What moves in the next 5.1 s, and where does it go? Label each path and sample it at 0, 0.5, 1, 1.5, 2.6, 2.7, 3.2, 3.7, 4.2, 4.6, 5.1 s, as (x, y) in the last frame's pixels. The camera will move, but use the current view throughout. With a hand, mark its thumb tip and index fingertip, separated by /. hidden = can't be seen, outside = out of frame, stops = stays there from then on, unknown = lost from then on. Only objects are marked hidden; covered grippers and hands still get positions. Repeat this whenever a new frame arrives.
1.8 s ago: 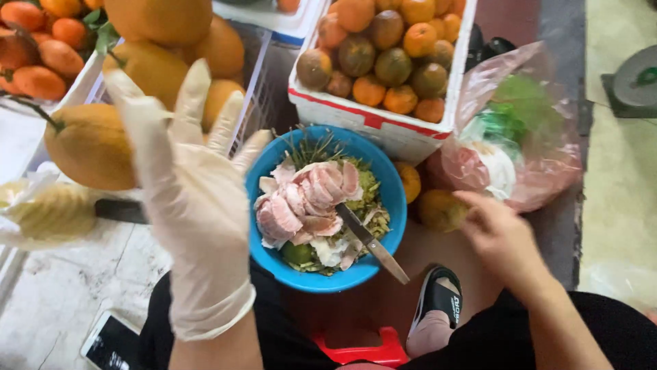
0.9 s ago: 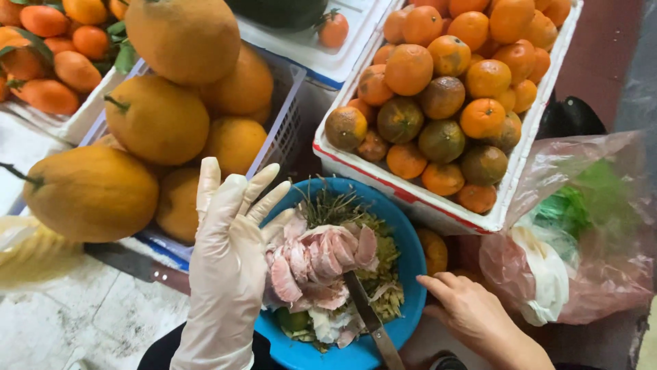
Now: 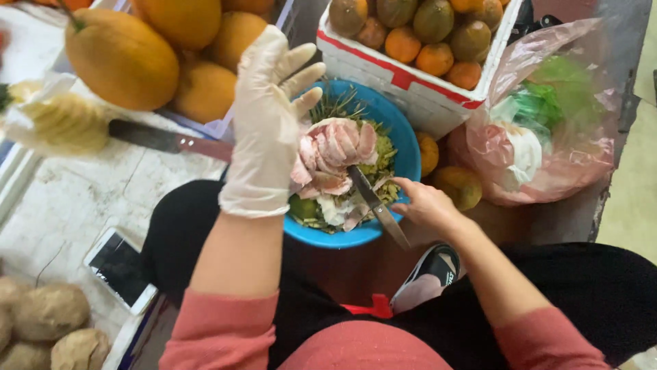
small knife with brown wooden handle: (378, 207) (377, 199) (384, 221) (382, 203) (372, 179) (375, 188) (378, 186) (383, 180) (393, 154) (382, 180) (383, 177)
pink pomelo segment: hidden hidden hidden (292, 164) (346, 127) (350, 127) (354, 120) (359, 116) (364, 121) (358, 112) (358, 114)
left hand: (275, 36)/(282, 38) (279, 141)/(270, 134) (315, 188)/(311, 185) (287, 160)/(283, 160) (325, 110)/(342, 107) (333, 108)/(345, 100) (341, 101)/(347, 92) (347, 99)/(349, 94) (354, 97)/(356, 95) (355, 91)/(356, 92) (366, 98)/(366, 102)
right hand: (393, 210)/(393, 181) (374, 218)/(380, 190) (374, 206)/(379, 184) (370, 188)/(376, 169) (378, 192)/(377, 156) (379, 202)/(381, 167) (380, 199)/(384, 166) (385, 193)/(389, 162) (393, 174)/(400, 143) (386, 195)/(387, 162) (383, 190)/(385, 157)

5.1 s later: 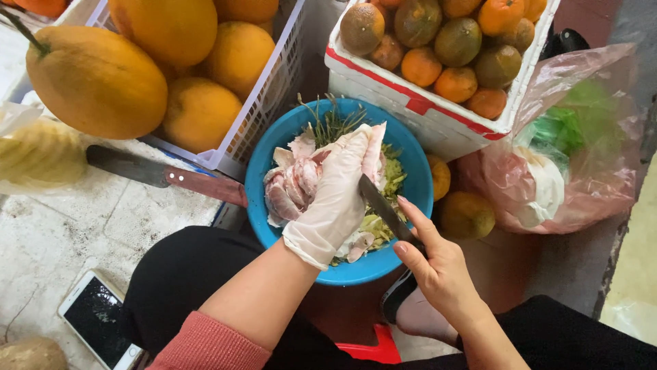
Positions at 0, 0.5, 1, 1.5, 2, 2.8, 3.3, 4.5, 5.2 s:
small knife with brown wooden handle: (400, 228) (387, 205) (466, 198) (399, 219) (395, 211) (400, 187) (450, 225) (447, 165) (391, 232)
pink pomelo segment: (374, 155) (381, 163) (384, 176) (382, 159) (385, 161) (387, 168) (384, 168) (393, 170) (391, 167)
left hand: (383, 138)/(382, 142) (392, 152)/(389, 160) (386, 147)/(390, 155) (371, 144)/(380, 131) (376, 148)/(388, 139) (392, 140)/(404, 139) (389, 139)/(402, 144) (398, 141)/(403, 159) (410, 141)/(423, 155)
right hand: (401, 244)/(402, 203) (387, 224)/(389, 183) (460, 198)/(443, 169) (396, 239)/(408, 189) (393, 231)/(403, 182) (403, 205)/(400, 166) (437, 216)/(442, 171) (453, 146)/(441, 117) (373, 218)/(386, 203)

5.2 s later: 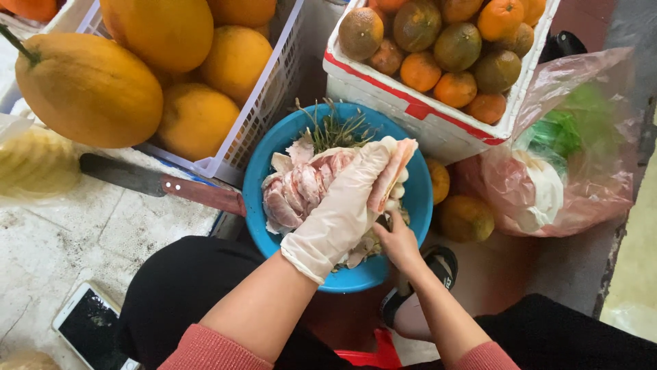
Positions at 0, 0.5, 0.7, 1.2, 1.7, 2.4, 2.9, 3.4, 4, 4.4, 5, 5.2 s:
small knife with brown wooden handle: (390, 238) (382, 251) stops
pink pomelo segment: (391, 175) (389, 176) (389, 178) (406, 179) (395, 174) (380, 166) (371, 160) (374, 173) (388, 180) (377, 181) (383, 180) (377, 177)
left hand: (410, 149)/(423, 163) (408, 148)/(421, 152) (407, 146)/(422, 146) (410, 160)/(415, 151) (401, 151)/(405, 154) (389, 139)/(393, 138) (386, 138)/(389, 133) (358, 135)/(368, 137) (386, 139)/(391, 152) (373, 141)/(381, 153) (389, 146)/(392, 150) (380, 143)/(384, 146)
right hand: (372, 224)/(385, 209) (405, 178)/(408, 165) (402, 177)/(404, 169) (414, 171)/(410, 172) (411, 171)/(407, 174) (386, 188)/(384, 190) (375, 192)/(380, 191) (389, 198)/(393, 197) (424, 149)/(423, 145) (409, 164)/(411, 162) (417, 162)/(415, 151) (412, 169)/(412, 166)

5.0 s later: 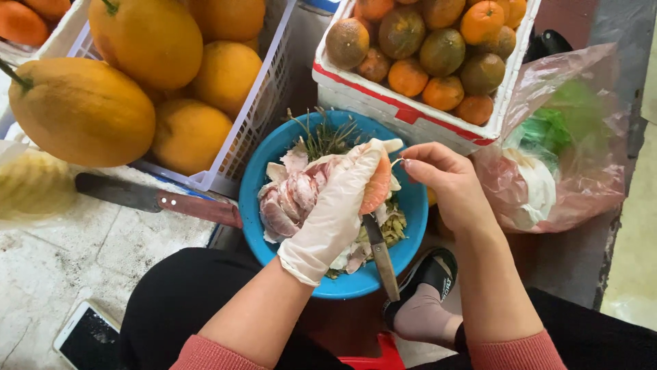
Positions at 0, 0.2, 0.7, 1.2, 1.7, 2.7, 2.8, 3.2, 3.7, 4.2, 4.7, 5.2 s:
pink pomelo segment: (377, 183) (371, 180) (366, 169) (371, 174) (352, 163) (386, 163) (386, 163) (389, 163) stops
left hand: (380, 149)/(384, 153) (371, 146)/(376, 149) (362, 128)/(369, 140) (386, 137)/(378, 150) (349, 121)/(346, 125) (382, 131)/(382, 152) (380, 130)/(379, 150) (377, 132)/(384, 147) (378, 139)/(384, 145) (379, 138)/(388, 146) (380, 144)/(391, 144) (417, 164)/(405, 150)
right hand: (409, 164)/(407, 153) (404, 171)/(404, 168) (415, 167)/(411, 157) (395, 162)/(398, 164) (385, 202)/(390, 196) (403, 162)/(409, 147) (400, 162)/(408, 147) (402, 159)/(408, 146) (417, 153)/(413, 139) (424, 152)/(419, 141) (428, 158)/(424, 147) (415, 160)/(418, 151)

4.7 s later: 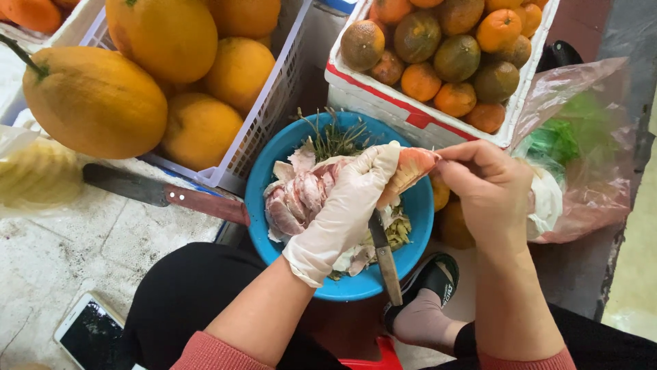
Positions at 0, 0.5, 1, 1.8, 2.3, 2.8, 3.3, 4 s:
pink pomelo segment: (408, 173) (406, 169) (402, 177) (377, 162) (389, 165) (391, 176) (346, 156) (371, 154)
left hand: (394, 148)/(405, 148) (431, 170)/(419, 156) (402, 146)/(411, 146) (359, 125)/(366, 124) (389, 135)/(390, 133) (376, 140)/(381, 139) (332, 115)/(339, 121) (353, 112)/(369, 110)
right hand: (442, 164)/(438, 153) (428, 166)/(431, 156) (418, 163)/(421, 151) (390, 189)/(392, 187) (433, 162)/(430, 130) (406, 166)/(413, 163) (400, 204)/(407, 213) (405, 191)/(409, 186)

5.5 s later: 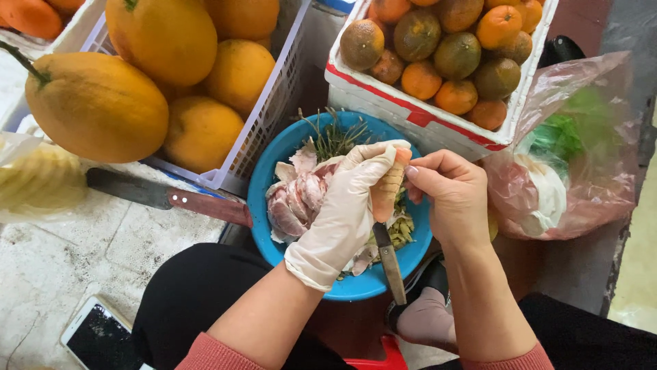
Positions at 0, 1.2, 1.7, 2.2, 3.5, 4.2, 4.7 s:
pink pomelo segment: (389, 184) (391, 186) (381, 177) (397, 171) (407, 164) (407, 154) (406, 154)
left hand: (388, 151)/(389, 147) (401, 149)/(401, 155) (381, 141)/(379, 143) (399, 146)/(396, 137) (413, 148)/(402, 141) (405, 144)/(394, 136) (400, 138)/(394, 129)

